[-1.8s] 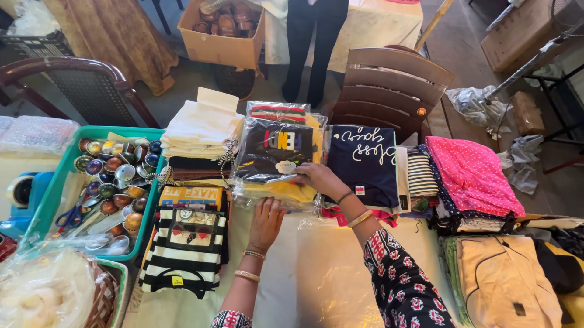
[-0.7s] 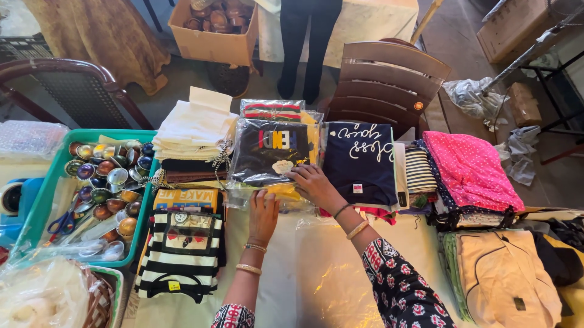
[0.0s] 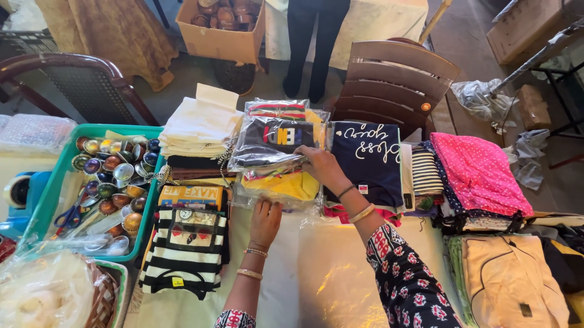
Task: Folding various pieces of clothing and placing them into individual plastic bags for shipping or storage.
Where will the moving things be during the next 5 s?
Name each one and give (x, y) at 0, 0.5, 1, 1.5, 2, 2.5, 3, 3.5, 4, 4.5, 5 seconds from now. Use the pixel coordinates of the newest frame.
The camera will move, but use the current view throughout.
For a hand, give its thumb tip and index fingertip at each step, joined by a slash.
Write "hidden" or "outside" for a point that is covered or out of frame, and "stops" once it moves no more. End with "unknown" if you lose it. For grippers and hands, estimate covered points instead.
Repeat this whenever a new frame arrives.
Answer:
left hand: (280, 207)/(277, 203) (292, 202)/(288, 181) (296, 190)/(296, 174) (264, 181)/(252, 176) (252, 179)/(241, 172) (251, 178)/(251, 173) (252, 175)/(249, 175) (252, 173)/(249, 167) (252, 173)/(249, 166) (246, 168)/(238, 163) (253, 204)/(262, 187)
right hand: (303, 164)/(297, 152) (304, 176)/(297, 164) (301, 163)/(293, 150) (305, 176)/(313, 159) (309, 197)/(308, 177) (309, 174)/(316, 161) (316, 173)/(322, 155) (322, 174)/(319, 163) (301, 185)/(293, 168) (290, 180)/(280, 163) (293, 166)/(286, 152)

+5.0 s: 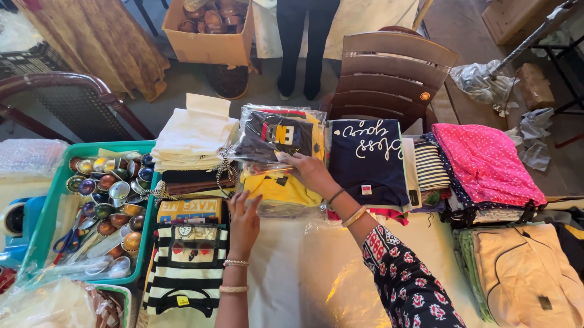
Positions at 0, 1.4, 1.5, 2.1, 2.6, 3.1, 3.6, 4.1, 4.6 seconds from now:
bagged shirts with black Fendi shirt on top: (276, 138) (279, 142) (278, 143) (277, 144) (276, 146) (273, 151) (275, 153) stops
bagged yellow shirt: (278, 187) (276, 188) (275, 188) (277, 189) (280, 193) (267, 193) (275, 194) (277, 197) (281, 200)
left hand: (253, 214)/(260, 196) (307, 195)/(305, 191) (311, 204)/(312, 194) (279, 219)/(286, 206) (280, 195)/(274, 192) (284, 202)/(284, 192) stops
right hand: (290, 172)/(282, 159) (294, 175)/(286, 164) (293, 175)/(285, 164) (285, 180)/(280, 170) (286, 184)/(279, 171) (288, 192)/(279, 179) (304, 222)/(309, 206) (315, 207)/(315, 203) (312, 195)/(317, 193)

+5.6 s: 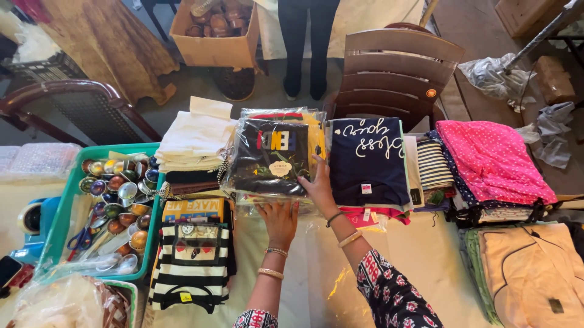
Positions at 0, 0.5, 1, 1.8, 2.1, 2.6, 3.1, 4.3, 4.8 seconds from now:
left hand: (297, 204)/(289, 200) (288, 204)/(280, 199) (274, 191)/(255, 176) (278, 190)/(259, 177) (274, 192)/(258, 177) (316, 321)/(309, 295) outside/(287, 305) unknown
right hand: (299, 178)/(313, 156) (317, 178)/(318, 163) (314, 180)/(312, 167) (318, 182)/(323, 169) (316, 189)/(323, 175) (339, 280)/(337, 261) outside/(379, 307) outside outside

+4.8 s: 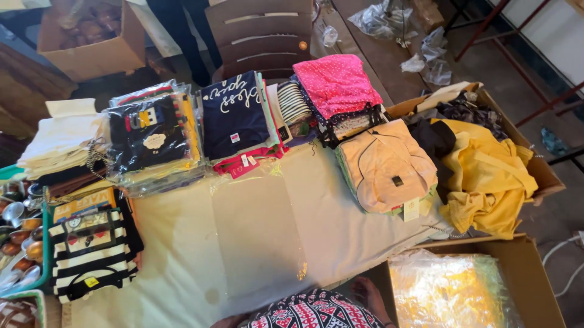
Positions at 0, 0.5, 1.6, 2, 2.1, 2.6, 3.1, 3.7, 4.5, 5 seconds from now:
stack of folded white cloths: (64, 141) (64, 141) (64, 141) (64, 141) (64, 141) (68, 138) (72, 139) outside (218, 225) (221, 224)
right hand: (364, 277)/(357, 278) (355, 281)/(358, 287) (278, 231)/(277, 221) (280, 231)/(279, 221) (282, 233)/(280, 222) (286, 235)/(284, 225) (286, 236)/(284, 225) (285, 235)/(283, 224) (274, 229)/(273, 220) (249, 235)/(255, 215)

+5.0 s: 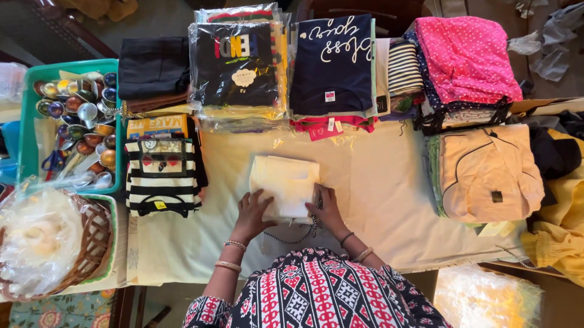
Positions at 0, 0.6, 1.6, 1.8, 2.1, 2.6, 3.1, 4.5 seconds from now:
stack of folded white cloths: (285, 187) (284, 187) (284, 186) (284, 185) (284, 187) (284, 192) (284, 197) (290, 199)
left hand: (274, 223)/(270, 196) (272, 213)/(271, 200) (267, 208)/(266, 205) (255, 184)/(252, 182) (267, 209)/(271, 205) (270, 186)/(266, 159) (264, 202)/(263, 193) (278, 202)/(270, 194)
right hand: (307, 204)/(318, 184) (310, 198)/(317, 184) (320, 190)/(318, 186) (320, 175)/(319, 169) (320, 173)/(319, 168) (305, 186)/(307, 178) (300, 210)/(299, 198) (304, 200)/(314, 184)

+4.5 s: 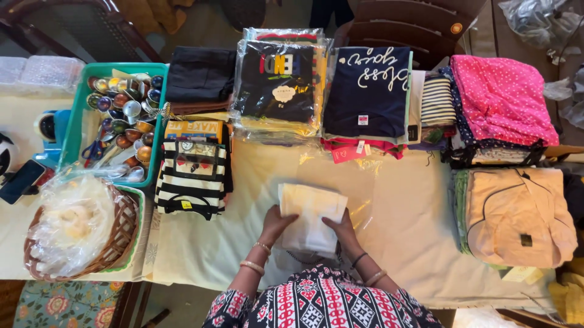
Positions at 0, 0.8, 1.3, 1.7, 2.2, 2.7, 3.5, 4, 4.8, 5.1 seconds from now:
stack of folded white cloths: (310, 217) (232, 150) (210, 78) (211, 76) (204, 77) (204, 71) stops
black and white striped bag: (192, 177) (192, 177) (192, 177) (192, 177) (192, 177) (192, 177) (197, 180) (188, 177) (143, 269) (175, 237)
left hand: (297, 218)/(290, 209) (210, 149)/(210, 133) (187, 81)/(177, 62) (180, 79)/(171, 63) (218, 87)/(211, 73) (233, 161)/(206, 141) (204, 167)/(191, 152) (198, 165)/(199, 151) (140, 251)/(164, 240) (178, 216)/(188, 202)
right hand: (324, 219)/(335, 204) (330, 212)/(330, 202) (329, 217)/(328, 205) (330, 214)/(329, 202) (328, 214)/(327, 201) (329, 212)/(329, 201) (332, 230)/(328, 219) (288, 218)/(286, 208) (201, 219)/(190, 222) (221, 212)/(221, 220)

